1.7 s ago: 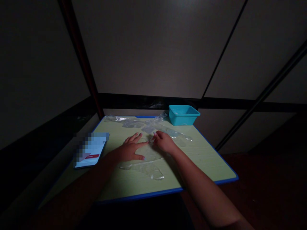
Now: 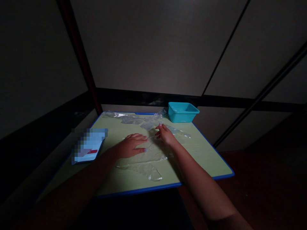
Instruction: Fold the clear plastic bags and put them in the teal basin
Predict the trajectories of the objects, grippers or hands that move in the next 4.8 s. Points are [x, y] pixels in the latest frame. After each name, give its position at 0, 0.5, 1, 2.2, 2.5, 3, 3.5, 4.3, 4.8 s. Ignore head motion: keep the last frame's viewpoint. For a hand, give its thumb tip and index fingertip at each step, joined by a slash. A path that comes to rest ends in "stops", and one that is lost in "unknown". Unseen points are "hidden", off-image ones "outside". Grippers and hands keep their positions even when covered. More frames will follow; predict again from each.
clear plastic bag: [148, 156] [146, 155] [146, 154] [147, 156] [147, 156] [146, 155] [140, 155] [137, 146] [137, 146]
left hand: [145, 150]/[149, 141] [143, 135]/[146, 139] [136, 126]/[141, 132] [143, 164]/[146, 137] [143, 165]/[146, 137] [143, 161]/[144, 136] [142, 150]/[143, 134] [132, 124]/[135, 125] [130, 123]/[135, 126]
right hand: [159, 123]/[156, 129] [159, 122]/[155, 128] [159, 122]/[155, 127] [150, 138]/[149, 131] [146, 138]/[144, 131] [149, 134]/[150, 128] [151, 165]/[142, 139] [147, 174]/[143, 169] [155, 173]/[150, 173]

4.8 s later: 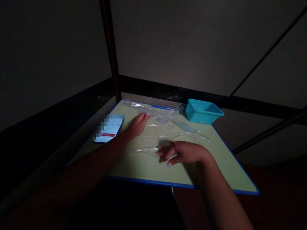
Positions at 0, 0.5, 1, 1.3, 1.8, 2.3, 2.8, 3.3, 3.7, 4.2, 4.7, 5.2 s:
left hand: [148, 114]/[151, 118] [151, 117]/[153, 123] [156, 124]/[155, 129] [156, 124]/[156, 130] [157, 125]/[156, 130] [157, 126]/[157, 130] [148, 111]/[151, 119] [148, 114]/[149, 119] [153, 120]/[152, 126] [154, 125]/[155, 127] [152, 118]/[156, 122] [153, 120]/[159, 122]
right hand: [168, 169]/[162, 167] [163, 149]/[161, 151] [162, 135]/[160, 130] [163, 135]/[162, 131] [160, 139]/[159, 134] [161, 135]/[161, 133] [161, 133]/[161, 134] [157, 148]/[159, 145] [156, 150]/[159, 146] [159, 139]/[159, 139] [163, 136]/[161, 136] [167, 130]/[165, 131]

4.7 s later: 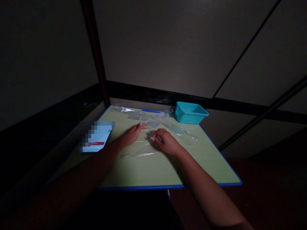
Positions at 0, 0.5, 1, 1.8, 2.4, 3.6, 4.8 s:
clear plastic bag: [144, 144] [146, 143] [147, 145] [151, 144] [151, 144] [145, 136] [149, 142]
left hand: [142, 122]/[147, 126] [143, 124]/[149, 125] [149, 137]/[151, 129] [149, 148]/[152, 134] [149, 134]/[150, 129] [137, 118]/[138, 125] [144, 144]/[144, 144]
right hand: [154, 139]/[152, 139] [158, 133]/[156, 134] [153, 144]/[151, 132] [168, 137]/[164, 129] [166, 134]/[164, 132] [155, 157]/[147, 159] [154, 148]/[152, 142]

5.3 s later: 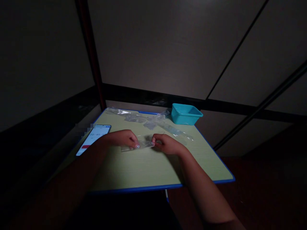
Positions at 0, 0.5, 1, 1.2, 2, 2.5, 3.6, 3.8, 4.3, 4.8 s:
clear plastic bag: [145, 143] [145, 144] [145, 146] [146, 148] [145, 149] [146, 146] [152, 146] [153, 147] stops
left hand: [138, 147]/[137, 149] [136, 144]/[136, 148] [137, 143]/[135, 143] [136, 145]/[134, 145] [140, 135]/[137, 136] [136, 139]/[131, 140] [148, 149]/[153, 138] [150, 151]/[153, 139] stops
right hand: [154, 146]/[153, 146] [157, 148]/[155, 149] [160, 146]/[158, 148] [161, 147]/[159, 149] [151, 147]/[154, 148] [156, 143]/[155, 144] [156, 142]/[153, 140] [160, 142]/[156, 140] [168, 143]/[164, 140] [173, 137]/[173, 136]

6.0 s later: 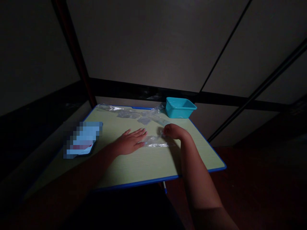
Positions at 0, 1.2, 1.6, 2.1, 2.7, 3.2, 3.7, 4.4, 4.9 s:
clear plastic bag: [151, 141] [150, 140] [150, 141] [150, 141] [151, 140] [154, 141] [153, 141] [151, 142] [143, 140]
right hand: [165, 134]/[164, 135] [167, 138]/[162, 135] [162, 137]/[159, 132] [165, 139]/[158, 135] [166, 133]/[162, 133] [166, 134]/[167, 133] [163, 128]/[166, 128] [160, 129]/[164, 137] [146, 133]/[147, 140]

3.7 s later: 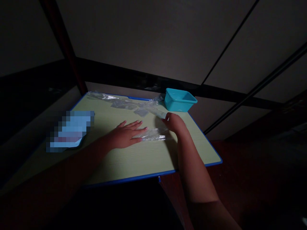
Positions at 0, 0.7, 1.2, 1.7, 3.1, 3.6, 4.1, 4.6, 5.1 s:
clear plastic bag: [150, 135] [148, 135] [140, 134] [142, 135] [140, 136] [136, 135] [134, 136] [133, 137] [130, 138]
left hand: [141, 140]/[147, 130] [141, 139]/[145, 127] [137, 126]/[133, 131] [138, 138]/[132, 133] [139, 141]/[132, 133] [132, 128]/[125, 127] [131, 128]/[125, 130] [131, 126]/[122, 131] [126, 131]/[119, 135]
right hand: [162, 121]/[165, 121] [158, 122]/[162, 131] [144, 126]/[145, 134] [146, 135]/[155, 142] [144, 131]/[150, 140] [144, 133]/[150, 137] [144, 132]/[149, 136] [143, 124]/[143, 123] [137, 139]/[137, 122]

